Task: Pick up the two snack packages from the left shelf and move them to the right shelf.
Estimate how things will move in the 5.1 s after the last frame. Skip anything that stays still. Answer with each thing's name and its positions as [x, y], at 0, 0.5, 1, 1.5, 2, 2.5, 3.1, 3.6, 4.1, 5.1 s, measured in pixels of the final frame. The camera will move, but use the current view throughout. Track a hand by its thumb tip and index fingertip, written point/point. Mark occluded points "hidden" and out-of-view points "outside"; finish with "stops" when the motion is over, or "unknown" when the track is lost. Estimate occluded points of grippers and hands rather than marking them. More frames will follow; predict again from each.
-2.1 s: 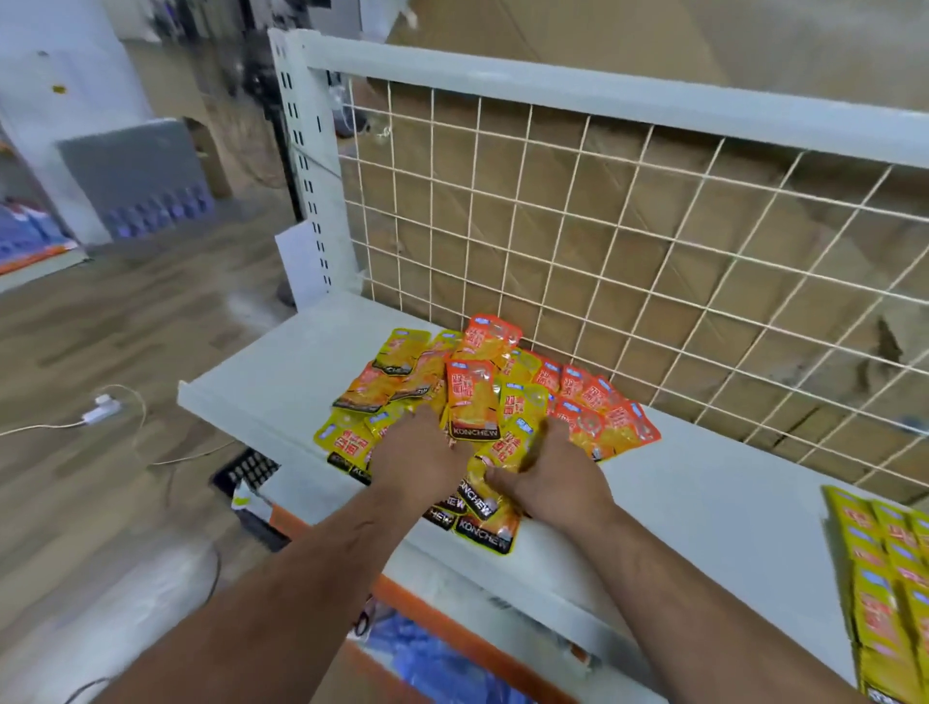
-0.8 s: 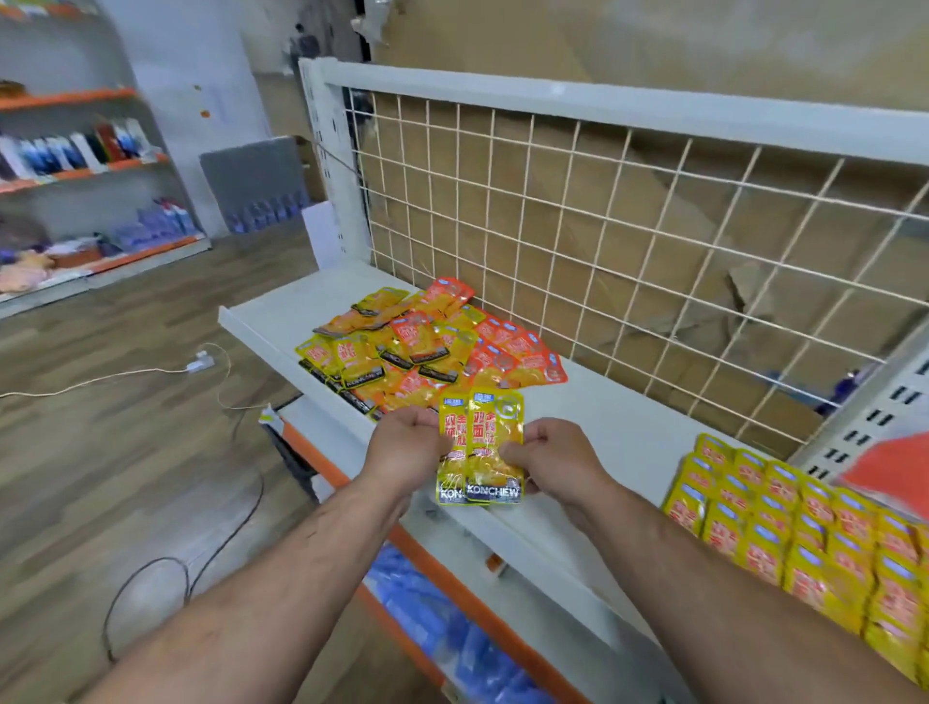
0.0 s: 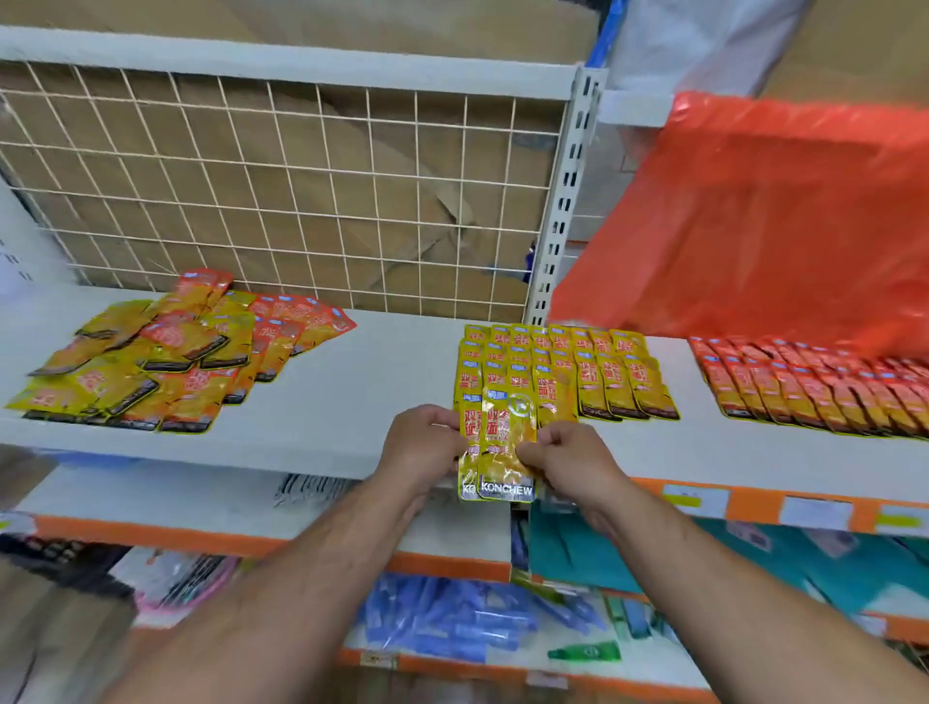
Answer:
yellow snack packet: [470, 447] [567, 417] [567, 410] [568, 414] [571, 411] [574, 406] [556, 401] stops
yellow snack packet: [507, 446] [615, 423] [608, 414] [609, 416] [604, 412] [598, 412] [586, 406] stops
left hand: [460, 450]/[466, 432] [563, 411]/[561, 401] [553, 400]/[561, 396] [553, 396]/[555, 390] [565, 389]/[560, 381] [577, 400]/[569, 402] [559, 399]/[538, 379] [411, 416]/[377, 387] [194, 422]/[172, 389] [142, 304]/[143, 310]
right hand: [514, 447]/[548, 450] [627, 423]/[672, 427] [626, 412]/[664, 410] [624, 413]/[661, 411] [620, 412]/[650, 415] [629, 409]/[640, 408] [591, 396]/[585, 375] [439, 413]/[425, 372] [232, 416]/[230, 375] [178, 334]/[205, 317]

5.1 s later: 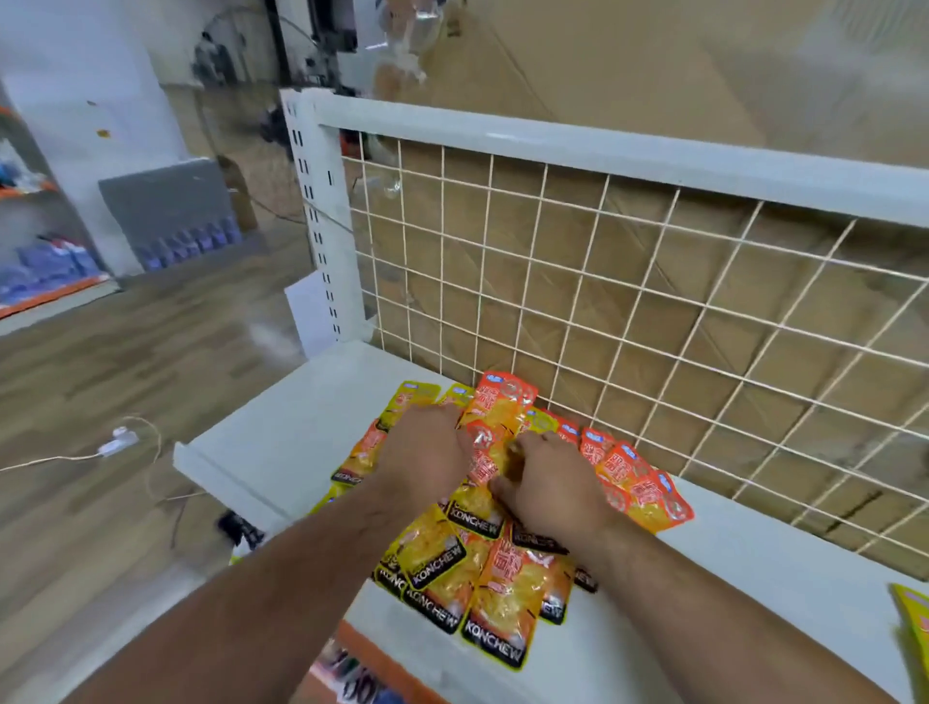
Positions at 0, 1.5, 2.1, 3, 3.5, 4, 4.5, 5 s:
left hand: [462, 428]/[454, 427] outside outside outside outside outside outside outside
right hand: [491, 479]/[516, 453] outside unknown

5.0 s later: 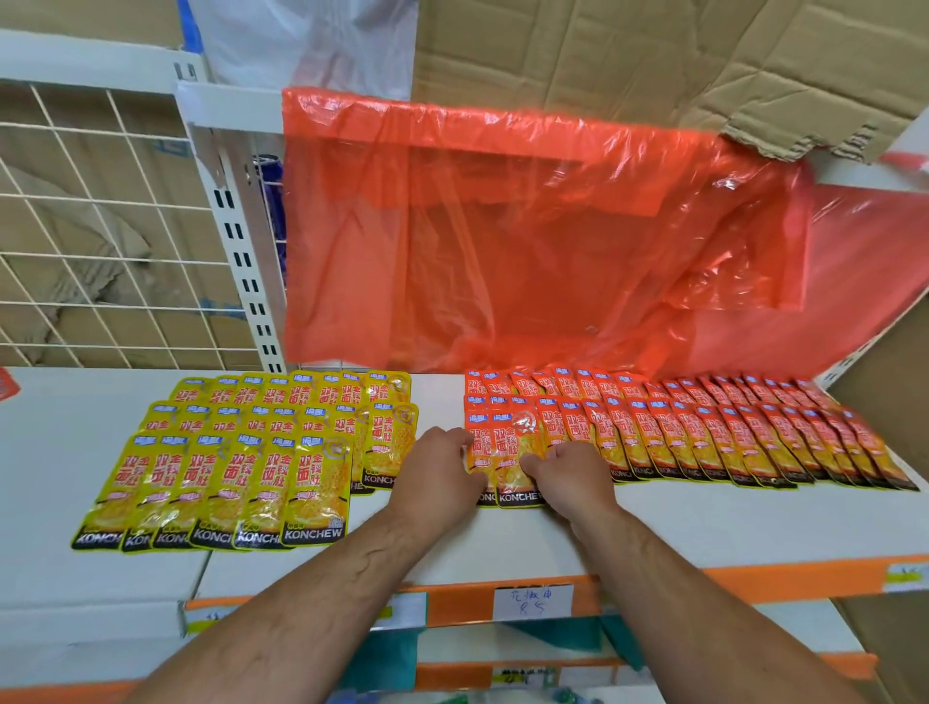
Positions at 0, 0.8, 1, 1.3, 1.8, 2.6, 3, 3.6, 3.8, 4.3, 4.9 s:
yellow snack packet: outside outside outside outside outside outside outside outside outside outside [134, 486]
yellow snack packet: outside outside outside outside outside outside outside outside outside outside [220, 482]
left hand: [486, 466]/[474, 429] [464, 475]/[452, 451] [432, 494]/[416, 461] [333, 539]/[310, 502] outside outside outside outside outside outside [96, 496]/[75, 490]
right hand: [522, 457]/[554, 475] [522, 447]/[531, 445] [470, 477]/[478, 457] [359, 515]/[360, 463] [51, 591]/[75, 529] outside outside outside outside outside [176, 500]/[177, 510]

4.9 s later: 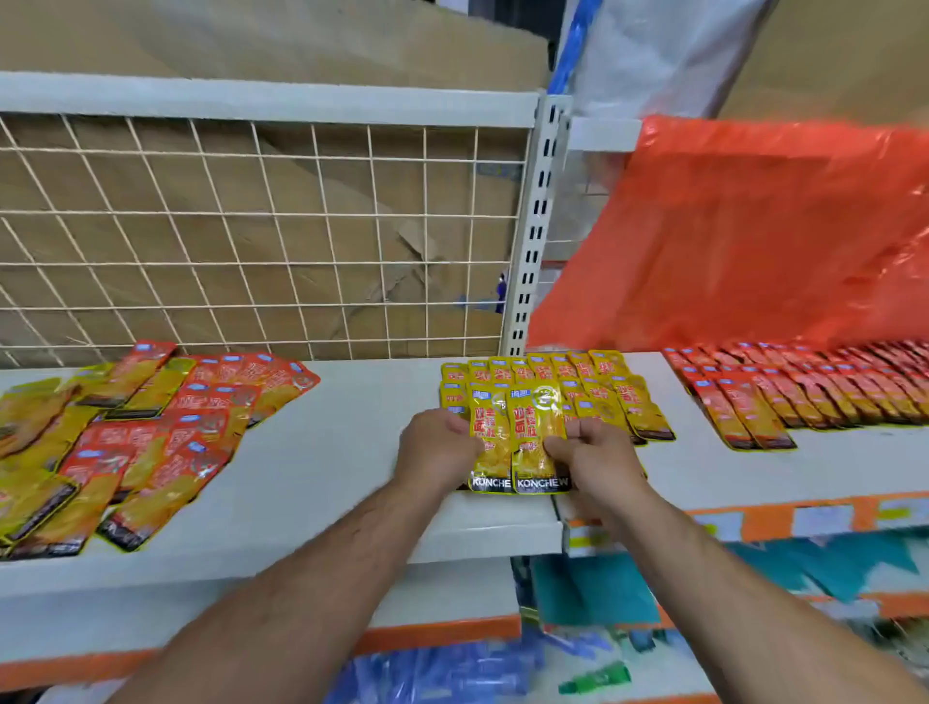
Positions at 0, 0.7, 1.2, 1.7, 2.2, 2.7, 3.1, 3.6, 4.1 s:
yellow snack packet: [489, 438] [632, 442] [624, 441] stops
yellow snack packet: [539, 437] [682, 440] [661, 434] [650, 439] [645, 440] [655, 439] stops
red-orange snack packet: hidden hidden hidden hidden hidden hidden hidden [159, 473] [228, 441]
left hand: [479, 444]/[470, 438] [619, 445]/[619, 441] [614, 437]/[605, 427] [632, 424]/[608, 413] [602, 438]/[578, 423] [490, 474]/[462, 455] [284, 485]/[260, 446] [117, 495]/[123, 468] [204, 451]/[191, 438]
right hand: [542, 444]/[568, 446] [693, 442]/[730, 444] [670, 438]/[690, 434] [669, 438]/[686, 446] [674, 435]/[680, 433] [524, 465]/[516, 433] [328, 479]/[324, 431] [143, 492]/[204, 456] [210, 443]/[250, 421]

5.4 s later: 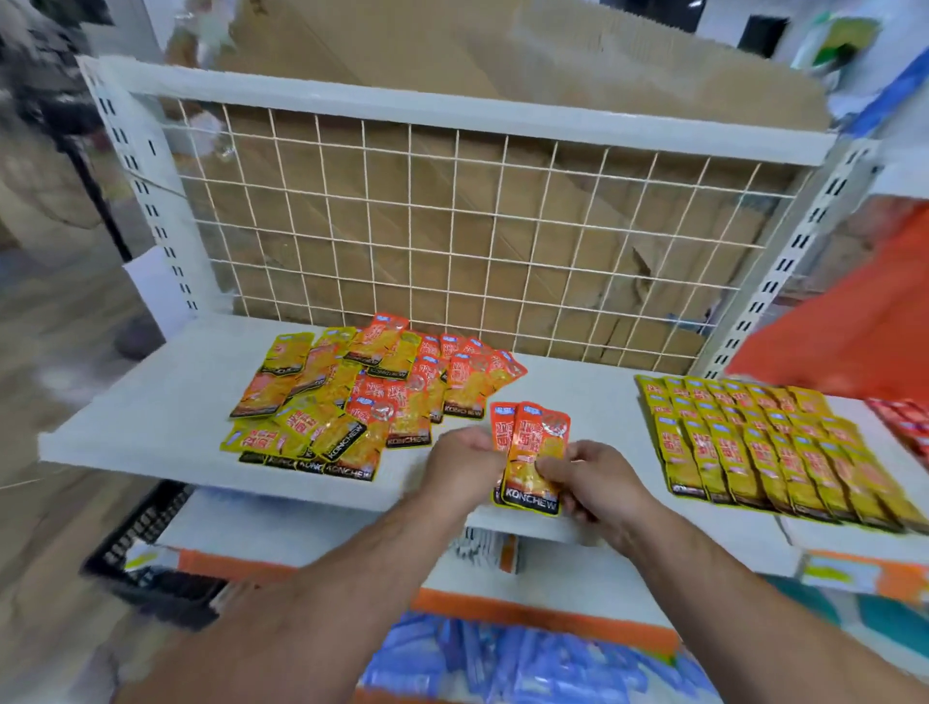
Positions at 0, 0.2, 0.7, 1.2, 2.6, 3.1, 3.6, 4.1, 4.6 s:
red-orange snack packet: [502, 450] [554, 479] [813, 564] outside outside outside outside outside outside
red-orange snack packet: [536, 457] [595, 492] [890, 603] outside outside outside outside outside outside
left hand: [505, 460]/[500, 461] [552, 491]/[546, 492] [795, 570]/[814, 581] outside outside outside outside outside outside
right hand: [537, 464]/[555, 469] [594, 506]/[620, 510] [883, 614]/outside outside outside outside outside outside outside

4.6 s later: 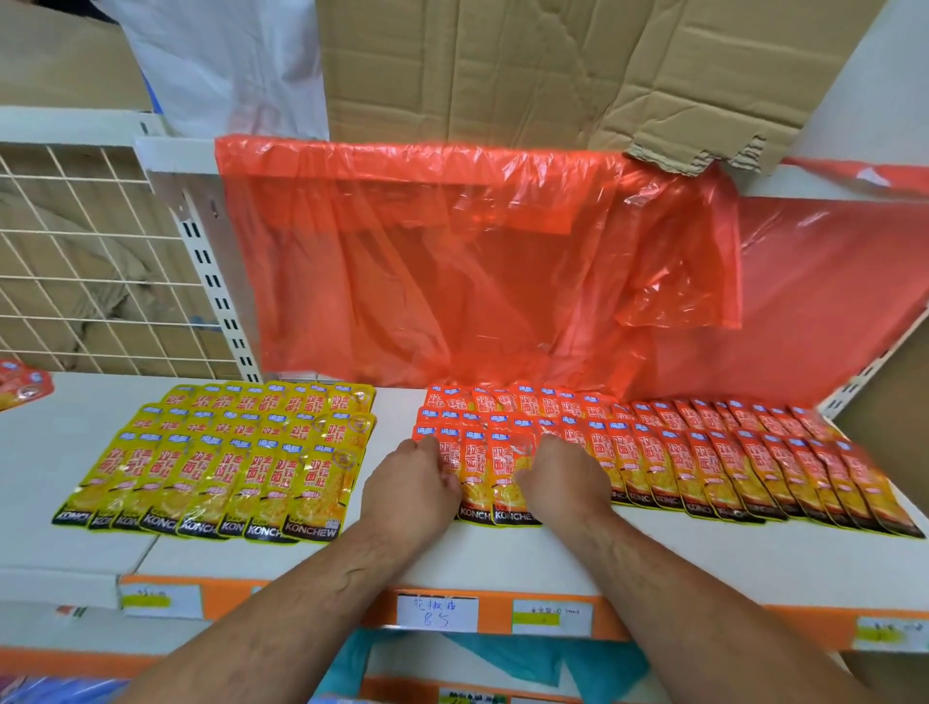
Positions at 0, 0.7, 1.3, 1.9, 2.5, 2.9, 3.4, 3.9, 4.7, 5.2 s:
yellow snack packet: hidden hidden hidden outside outside outside outside outside [70, 464] [106, 490]
yellow snack packet: hidden hidden hidden outside outside outside outside outside [80, 463] [145, 475]
left hand: [449, 469]/[434, 462] [251, 553]/[233, 515] outside outside outside outside outside outside [44, 465]/[52, 458] [71, 492]/[62, 485]
right hand: [531, 467]/[540, 469] [287, 533]/[287, 478] outside outside outside outside outside outside [83, 457]/[81, 463] [137, 478]/[144, 484]

